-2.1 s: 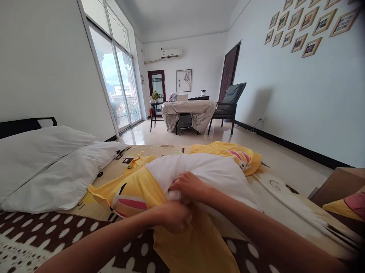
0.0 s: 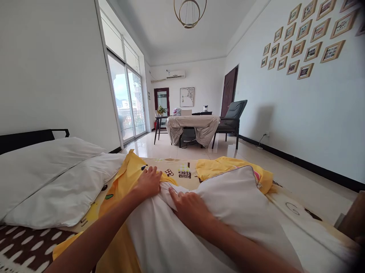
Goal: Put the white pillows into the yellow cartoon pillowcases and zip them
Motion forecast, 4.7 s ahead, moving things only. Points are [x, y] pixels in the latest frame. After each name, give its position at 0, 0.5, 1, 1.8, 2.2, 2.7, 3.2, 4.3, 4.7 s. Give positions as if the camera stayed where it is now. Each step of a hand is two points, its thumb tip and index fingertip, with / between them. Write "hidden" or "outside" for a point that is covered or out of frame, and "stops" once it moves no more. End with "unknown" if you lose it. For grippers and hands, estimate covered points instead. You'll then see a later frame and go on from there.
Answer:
white pillow: [211, 220] [217, 221] [216, 225] [217, 239] [211, 243] [230, 228] [268, 220] [272, 227] [268, 226]
yellow cartoon pillowcase: [117, 212] [121, 197] [118, 210] [121, 215] [129, 204] [141, 182] [171, 189] [163, 202] [159, 204]
left hand: [158, 182]/[161, 176] [175, 183]/[179, 181] [165, 189]/[168, 190] [156, 238]/[164, 222] [107, 202]/[99, 187] [119, 158]/[118, 157] [134, 173]/[138, 176] [122, 188]/[119, 191] [109, 197]/[107, 200]
right hand: [175, 205]/[170, 188] [169, 221]/[164, 215] [178, 201]/[176, 203] [174, 202]/[161, 176] [177, 196]/[173, 193] [187, 167]/[182, 163] [223, 180]/[216, 170] [228, 175]/[226, 178] [224, 171]/[225, 174]

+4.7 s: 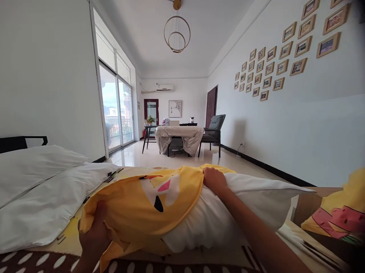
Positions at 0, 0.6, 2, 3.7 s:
white pillow: [231, 212] [233, 219] [224, 217] [222, 217]
yellow cartoon pillowcase: [148, 205] [155, 197] [153, 205] [153, 205]
left hand: [103, 199]/[99, 203] [109, 188]/[108, 194] [103, 200]/[103, 203] [104, 200]/[103, 203]
right hand: [203, 174]/[204, 177] [205, 197]/[197, 196] [204, 194]/[199, 190] [203, 195]/[199, 193]

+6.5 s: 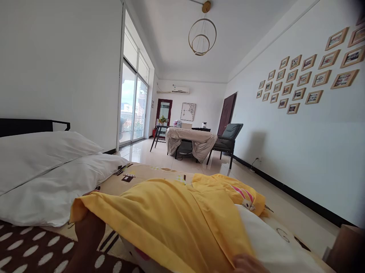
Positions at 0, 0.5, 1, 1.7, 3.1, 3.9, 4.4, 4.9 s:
white pillow: hidden [259, 241] [255, 240] [221, 238] [232, 262] [230, 248] [217, 212] [220, 231]
yellow cartoon pillowcase: hidden [160, 210] [144, 202] [136, 198] [136, 234] [137, 243] [163, 238] [143, 248]

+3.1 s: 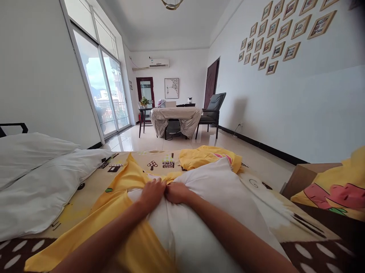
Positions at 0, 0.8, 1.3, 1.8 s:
white pillow: [208, 216] [202, 209] [194, 181] [197, 196]
yellow cartoon pillowcase: [117, 220] [112, 230] [136, 219] [124, 230]
left hand: [161, 186]/[164, 188] [176, 271]/[172, 266] [186, 196]/[178, 199] [176, 195]/[171, 193]
right hand: [165, 193]/[163, 190] [192, 229]/[181, 223] [170, 198]/[167, 198] [198, 241]/[187, 235]

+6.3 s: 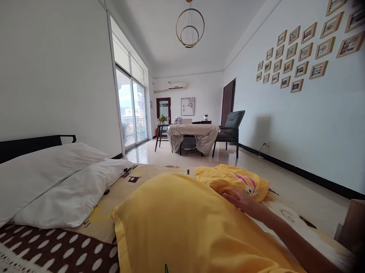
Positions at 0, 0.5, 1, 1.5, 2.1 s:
white pillow: hidden hidden [166, 251] [158, 253] [152, 252]
yellow cartoon pillowcase: [185, 227] [179, 220] [177, 211] [172, 206] [170, 209]
right hand: [225, 197]/[221, 199] [214, 204]/[209, 201] [213, 206]/[213, 205] [195, 208]/[195, 213] [196, 198]/[199, 205]

